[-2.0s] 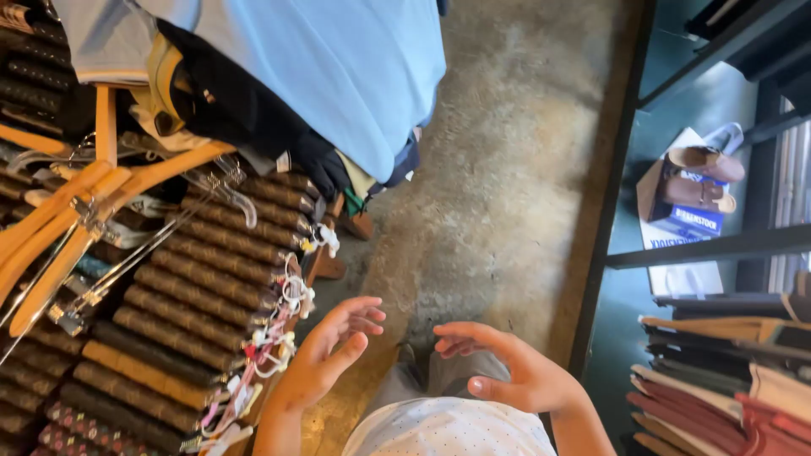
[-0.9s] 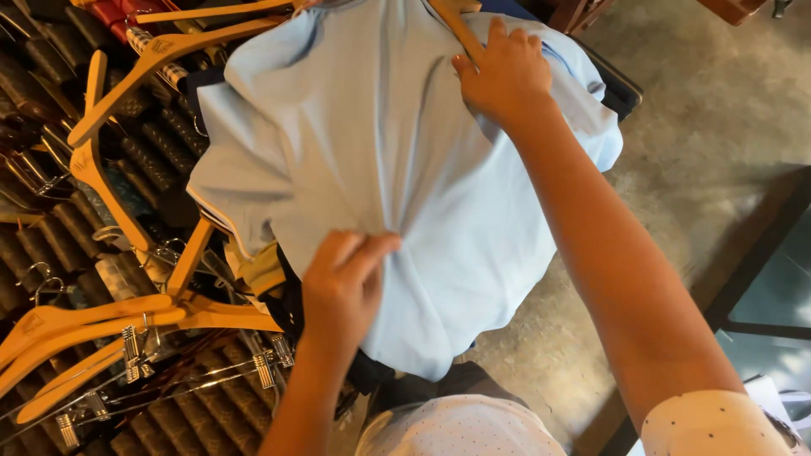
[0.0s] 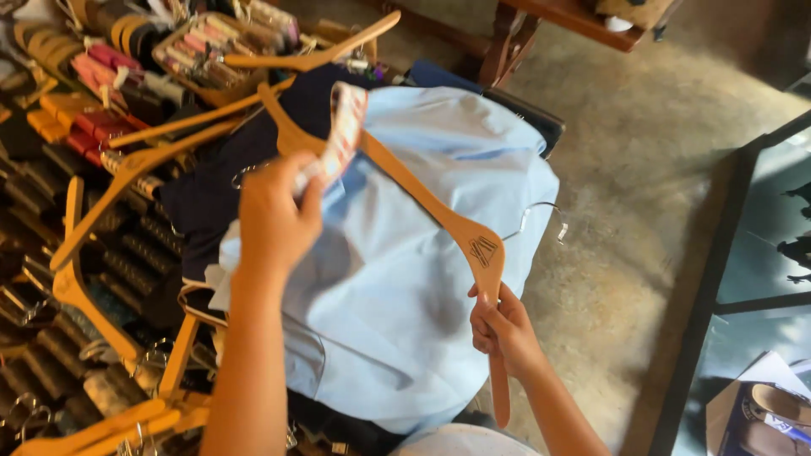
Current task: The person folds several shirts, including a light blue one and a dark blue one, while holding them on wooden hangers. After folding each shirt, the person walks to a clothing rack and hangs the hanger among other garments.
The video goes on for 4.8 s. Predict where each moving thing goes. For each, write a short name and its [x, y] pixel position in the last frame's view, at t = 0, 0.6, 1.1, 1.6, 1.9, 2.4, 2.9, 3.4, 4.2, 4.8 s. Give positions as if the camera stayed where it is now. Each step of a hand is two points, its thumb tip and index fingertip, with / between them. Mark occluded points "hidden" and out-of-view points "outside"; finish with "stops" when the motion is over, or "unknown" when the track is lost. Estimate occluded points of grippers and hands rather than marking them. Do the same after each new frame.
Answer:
light blue polo shirt with checked collar: [405, 266] [482, 284] [458, 380] [483, 454] outside [490, 426] [532, 450] outside outside outside
wooden hanger: [482, 251] [482, 253] [534, 330] [590, 413] [643, 439] outside outside outside outside outside
left hand: [320, 179]/[315, 162] [457, 384]/[451, 346] [454, 375]/[444, 347] [454, 423]/[457, 411] outside/[514, 443] [447, 400]/[458, 367] outside outside outside outside
right hand: [474, 306]/[469, 291] [458, 325]/[459, 292] unknown

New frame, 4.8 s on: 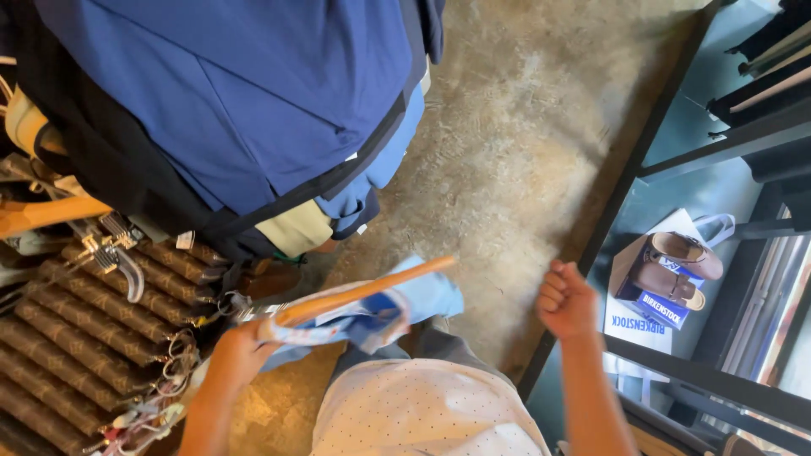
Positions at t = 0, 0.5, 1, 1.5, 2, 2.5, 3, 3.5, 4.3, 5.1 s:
light blue polo shirt with checked collar: [374, 314] [350, 307] [407, 300] [439, 302] [419, 302] [477, 284] [486, 296] [519, 272] [457, 263] [474, 268]
wooden hanger: [317, 307] [373, 349] [343, 313] [364, 316] [400, 321] [430, 286] [443, 262] [459, 245] [440, 234] [466, 243]
left hand: [282, 346]/[278, 325] [342, 360]/[343, 341] [306, 334]/[311, 318] [323, 327]/[340, 307] [362, 333]/[377, 314] [403, 308]/[398, 289] [389, 272]/[411, 235] [423, 281]/[434, 263] [423, 289]/[425, 259] [465, 314]/[462, 271]
right hand: [570, 265]/[562, 269] [385, 288]/[395, 255] [506, 261]/[474, 258] [522, 287]/[521, 282] [521, 281]/[526, 294] [508, 291]/[526, 247] [517, 286]/[537, 264] [538, 306]/[562, 295] [447, 311]/[455, 282] [460, 304]/[468, 288]

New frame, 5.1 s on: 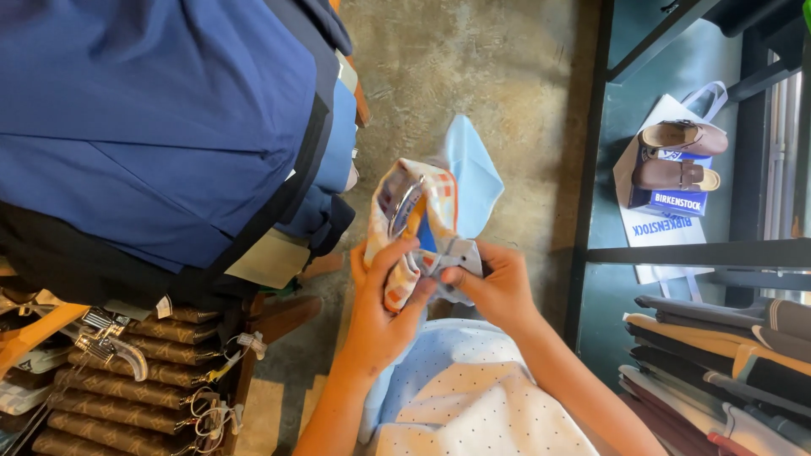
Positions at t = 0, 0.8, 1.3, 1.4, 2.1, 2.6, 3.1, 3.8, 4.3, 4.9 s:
light blue polo shirt with checked collar: [437, 241] [412, 259] [404, 256] [404, 256] [406, 253] [411, 255] [415, 256] [416, 259] [410, 260] [404, 252]
wooden hanger: [413, 222] [397, 216] [389, 213] [392, 213] [385, 210] [400, 216] [418, 225] [414, 231] [400, 236] [396, 222]
left hand: [439, 289]/[420, 249] [413, 273]/[405, 263] [413, 268]/[404, 258] [416, 269]/[406, 259] [417, 259]/[404, 249] [425, 266]/[412, 253] [427, 276]/[415, 264] [419, 278]/[411, 270] [421, 294]/[397, 271] [414, 295]/[404, 274]
right hand: [442, 278]/[445, 260] [455, 256]/[456, 246] [436, 270]/[424, 259] [433, 268]/[419, 259] [436, 274]/[435, 257] [431, 279]/[429, 272] [435, 283]/[438, 279] [432, 282]/[438, 276] [438, 274]/[441, 274] [431, 281]/[438, 274]

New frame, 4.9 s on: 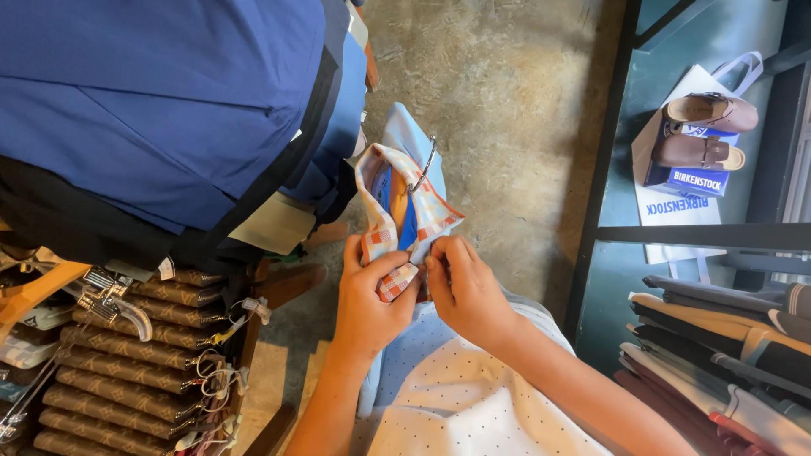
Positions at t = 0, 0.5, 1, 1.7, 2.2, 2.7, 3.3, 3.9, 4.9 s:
light blue polo shirt with checked collar: [405, 234] [411, 229] [412, 225] [413, 239] [414, 230] [418, 209] [441, 207] [501, 433] outside
wooden hanger: [398, 203] [405, 205] [411, 205] [415, 209] [409, 211] [456, 172] [469, 291] outside outside
left hand: [414, 279]/[405, 257] [417, 267]/[414, 249] [423, 268]/[422, 248] [412, 283]/[408, 271] [401, 297]/[403, 260] [424, 356]/[433, 310] [352, 312]/[358, 286] outside outside
right hand: [433, 265]/[439, 259] [440, 267]/[445, 264] [444, 266]/[448, 261] [443, 243]/[432, 235] [451, 247]/[439, 246] [450, 182]/[448, 170] [472, 316]/[465, 268] outside outside

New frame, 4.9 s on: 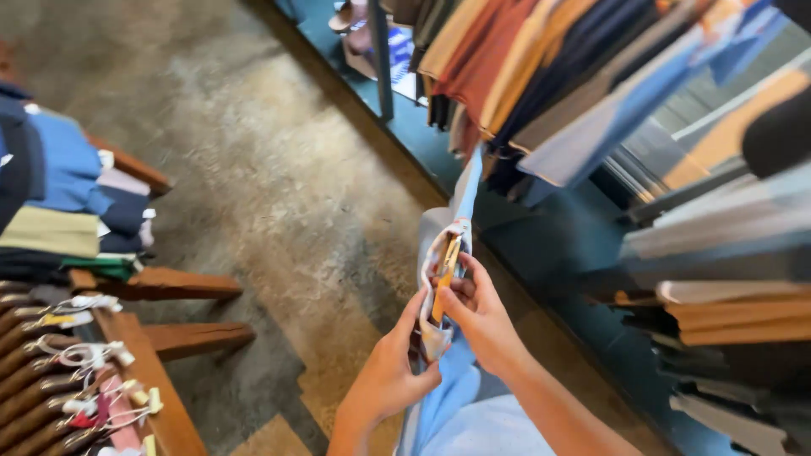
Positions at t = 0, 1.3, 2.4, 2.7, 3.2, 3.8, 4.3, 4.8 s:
light blue polo shirt with checked collar: [446, 304] [740, 197] [797, 25] [736, 73] [597, 222] [597, 222] hidden hidden
wooden hanger: [444, 279] outside outside outside hidden hidden hidden hidden
left hand: [434, 360]/[415, 281] [789, 206]/outside unknown
right hand: [448, 287]/[460, 250] [732, 200]/[785, 180] outside outside [686, 69]/[697, 65] [526, 175]/[515, 158] [367, 320]/[329, 309] [188, 265]/[167, 265]

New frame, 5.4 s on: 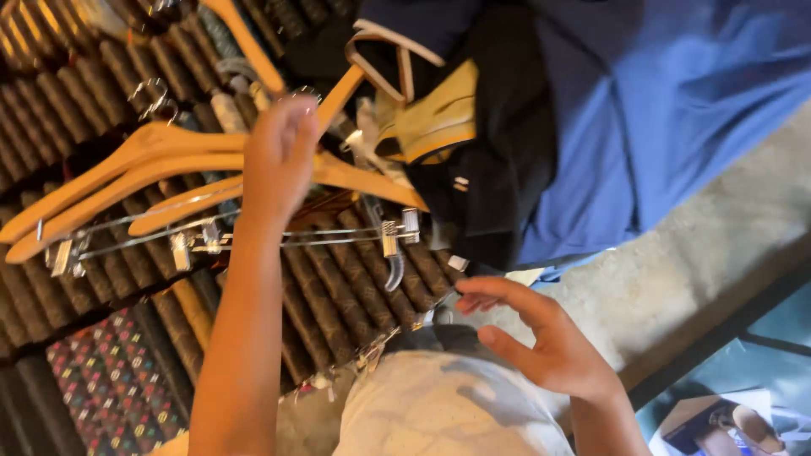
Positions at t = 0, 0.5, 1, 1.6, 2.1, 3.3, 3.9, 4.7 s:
dark blue polo shirt: [659, 114] [659, 114] [659, 114] [659, 114] [659, 114] [520, 81] [532, 154] [464, 307]
wooden hanger: [241, 35] [222, 4] [312, 95] [641, 42] outside outside [674, 157] outside
wooden hanger: hidden outside outside outside outside [205, 114] [205, 114] hidden
left hand: [314, 120]/[314, 103] [290, 99]/[279, 118] [407, 278]/[401, 262] [527, 6]/[519, 10] [604, 39]/outside [530, 46]/[557, 18] [506, 159]/[507, 141] [630, 313]/[640, 312]
right hand: [478, 335]/[463, 285] [387, 264]/[368, 232] [355, 167]/[343, 156] [592, 164]/[562, 139] [677, 131]/[637, 100] [595, 104]/[573, 93] [615, 269]/[599, 217] outside

